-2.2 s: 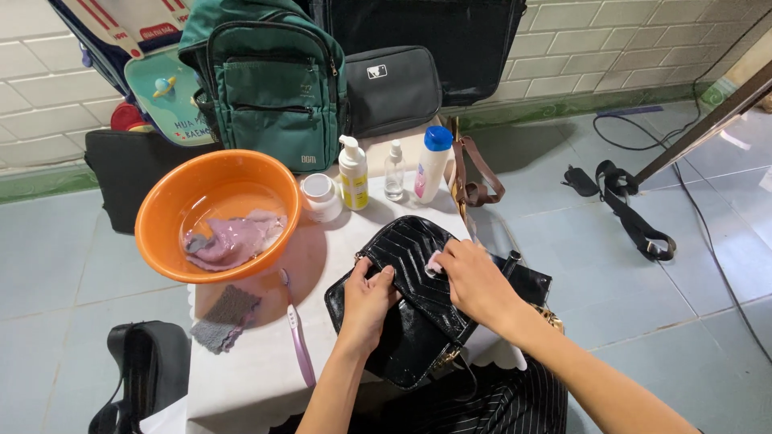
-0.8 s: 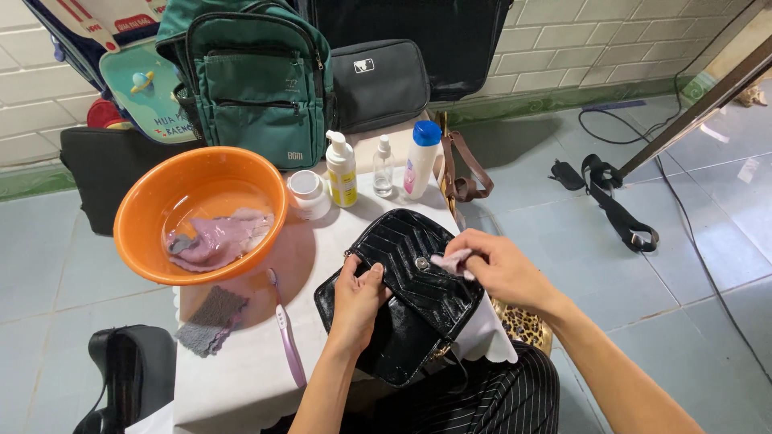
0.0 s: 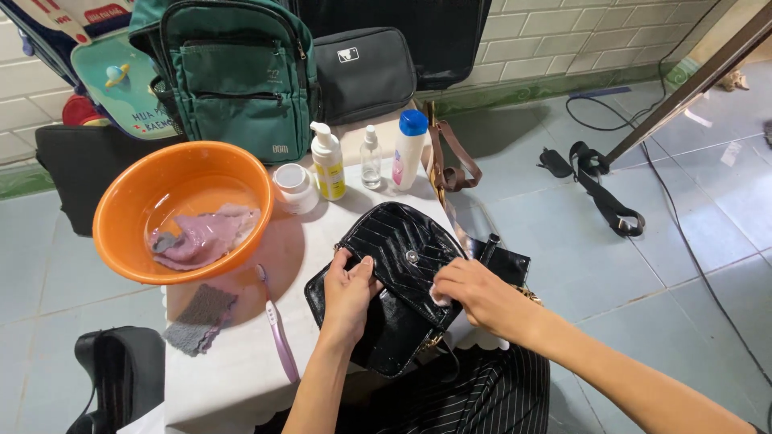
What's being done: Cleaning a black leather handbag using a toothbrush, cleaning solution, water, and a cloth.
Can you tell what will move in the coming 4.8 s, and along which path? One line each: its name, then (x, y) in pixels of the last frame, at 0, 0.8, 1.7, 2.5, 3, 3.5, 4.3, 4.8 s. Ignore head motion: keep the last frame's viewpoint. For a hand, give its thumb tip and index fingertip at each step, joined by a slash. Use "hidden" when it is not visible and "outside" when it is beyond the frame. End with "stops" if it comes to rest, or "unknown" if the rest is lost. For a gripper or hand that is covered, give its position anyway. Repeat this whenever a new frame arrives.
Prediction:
black quilted leather handbag: (392, 287) (379, 290) (391, 267) stops
pink and grey cleaning cloth: (440, 294) (429, 288) (199, 203) (167, 189) (201, 197) (189, 178) (175, 186) (206, 210)
left hand: (365, 258)/(362, 248) (355, 257)/(347, 251) (184, 403)/(189, 380) (158, 203)/(134, 175) (205, 208)/(208, 195) (186, 199)/(182, 193) (151, 223)/(156, 190) (182, 217)/(188, 215)
right hand: (460, 289)/(438, 300) (433, 285)/(416, 277) (189, 205)/(210, 196) (169, 172)/(176, 185) (208, 199)/(212, 200) (202, 156)/(215, 165) (210, 183)/(205, 179) (238, 214)/(235, 207)

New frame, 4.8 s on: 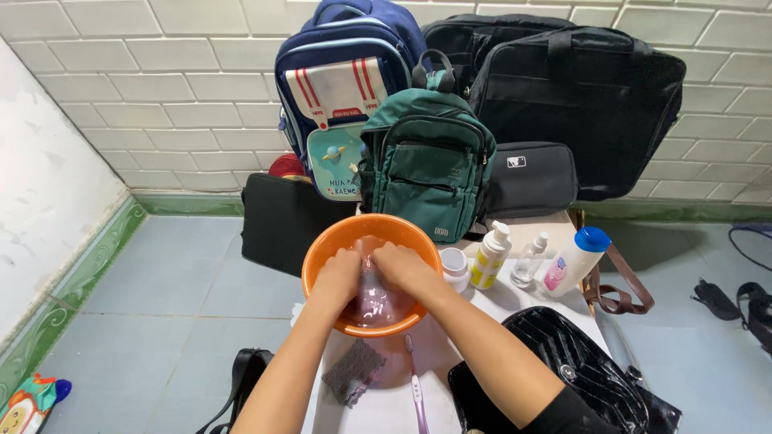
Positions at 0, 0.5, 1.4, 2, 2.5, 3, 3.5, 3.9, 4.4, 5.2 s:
left hand: (351, 270)/(354, 269) (338, 246)/(336, 246) (350, 259)/(350, 227) (353, 273)/(358, 257) (349, 261)/(350, 261) (364, 269)/(348, 253) (368, 253)/(357, 252) (374, 267)/(371, 257) (367, 278)/(370, 289) (361, 272)/(363, 266)
right hand: (388, 276)/(386, 268) (396, 235)/(396, 235) (370, 276)/(370, 258) (393, 265)/(385, 254) (401, 255)/(389, 248) (396, 268)/(398, 242) (371, 271)/(355, 268) (377, 253)/(371, 252) (381, 277)/(351, 259) (361, 249)/(381, 270)

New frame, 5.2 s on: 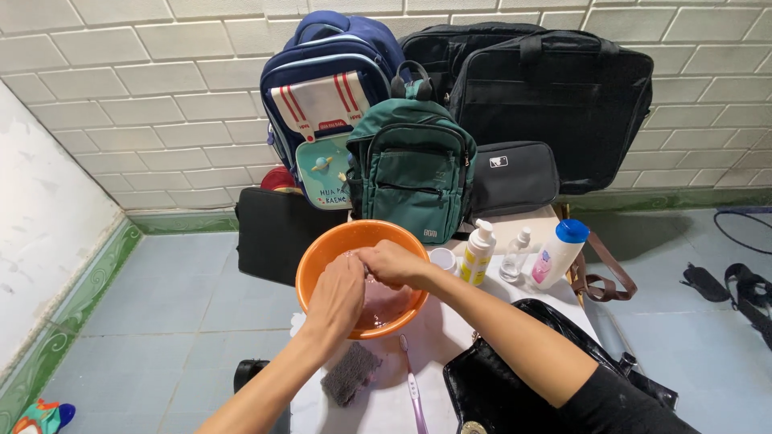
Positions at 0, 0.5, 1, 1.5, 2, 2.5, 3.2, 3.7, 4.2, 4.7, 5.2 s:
pink and grey cleaning cloth: (363, 264) (353, 263) (348, 282) (345, 276) (316, 247) (298, 288) (408, 397) outside outside outside outside
left hand: (356, 276)/(357, 270) (358, 269)/(360, 285) (349, 293)/(353, 286) (336, 284)/(341, 271) (313, 271)/(310, 268) (313, 294)/(309, 306) outside/(400, 383) outside outside outside (522, 403)/(506, 383)
right hand: (355, 254)/(374, 273) (374, 268)/(349, 249) (359, 282)/(363, 286) (348, 304)/(353, 301) (367, 264)/(362, 269) (362, 250)/(379, 248) (406, 428)/(392, 405) outside outside outside (622, 430)/(604, 420)

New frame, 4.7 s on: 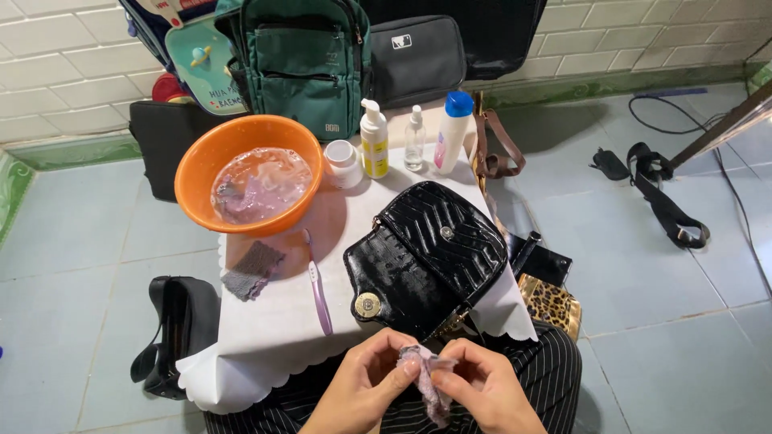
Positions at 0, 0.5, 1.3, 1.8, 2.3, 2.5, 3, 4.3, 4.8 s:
pink and grey cleaning cloth: (427, 376) (464, 285) (404, 211) (468, 269) (445, 246) (393, 256) (407, 293) (413, 303) (442, 289)
left hand: (414, 366)/(416, 364) (397, 260)/(389, 248) (366, 200)/(380, 221) (370, 208)/(381, 221) (369, 211)/(382, 223) (362, 211)/(368, 227) (357, 232)/(357, 230) (358, 273)/(358, 246) (365, 268)/(369, 239)
right hand: (441, 383)/(441, 376) (484, 267)/(473, 264) (405, 238)/(394, 219) (476, 286)/(467, 279) (448, 262)/(437, 250) (404, 280)/(385, 257) (414, 343)/(396, 292) (411, 325)/(406, 306) (457, 310)/(440, 281)

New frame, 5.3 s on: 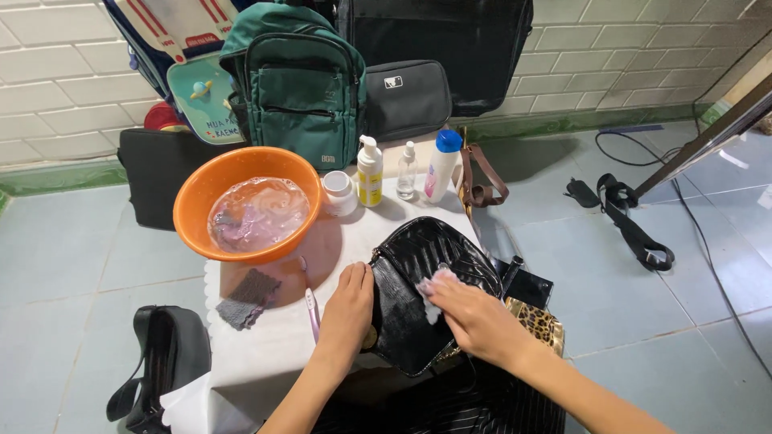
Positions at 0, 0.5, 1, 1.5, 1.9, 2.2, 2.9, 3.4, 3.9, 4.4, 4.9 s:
pink and grey cleaning cloth: (435, 291) (452, 334) (321, 360) (279, 369) (273, 364) (261, 363) (216, 247) (221, 250) (215, 249) stops
white pump bottle with yellow label: (369, 174) (369, 174) (369, 174) (369, 174) (369, 174) (369, 174) (369, 174) (369, 174) (369, 174) (367, 169) (414, 280)
left hand: (369, 295)/(370, 265) (396, 316)/(395, 298) (312, 393)/(303, 393) (258, 370)/(257, 384) (261, 390)/(245, 348) (248, 385)/(250, 363) (206, 251)/(198, 248) (213, 265)/(225, 239) (268, 242)/(278, 216) (383, 173)/(358, 163) (427, 285)/(405, 250)
right hand: (449, 316)/(428, 290) (467, 329)/(449, 318) (349, 365)/(344, 350) (298, 352)/(290, 354) (288, 383)/(288, 310) (288, 381)/(274, 365) (230, 214)/(235, 204) unknown

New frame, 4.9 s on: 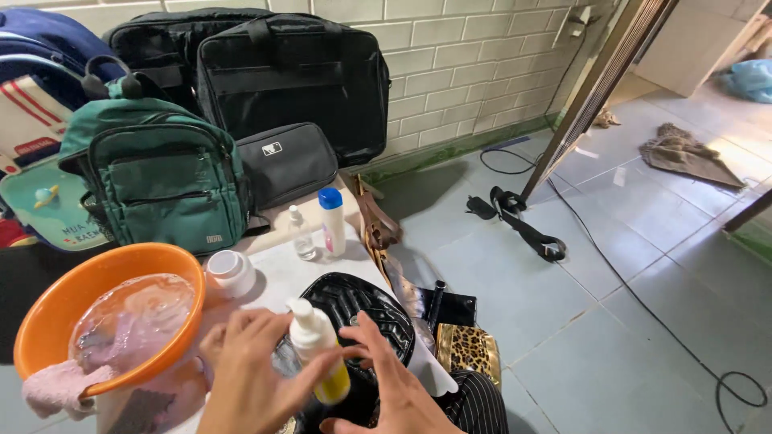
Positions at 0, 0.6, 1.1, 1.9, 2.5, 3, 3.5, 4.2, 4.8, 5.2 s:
black quilted leather handbag: (358, 332) (358, 332) (344, 355) (340, 357) (341, 356) (341, 355) (342, 354) (345, 345) stops
white pump bottle with yellow label: (320, 354) (416, 339) (393, 325) (396, 328) (421, 341) (442, 358) (438, 357) (369, 406) (364, 401) (372, 406)
left hand: (334, 357)/(306, 325) outside/(286, 421) outside/(309, 422) outside/(306, 423) outside/(307, 424) outside/(307, 423) stops
right hand: (331, 427)/(362, 318) (394, 343)/(381, 282) (367, 330)/(349, 297) (365, 332)/(350, 300) (390, 349)/(370, 299) (408, 362)/(393, 328) (402, 360)/(384, 317) (330, 405)/(314, 359) (316, 399)/(315, 373) (328, 418)/(312, 368)

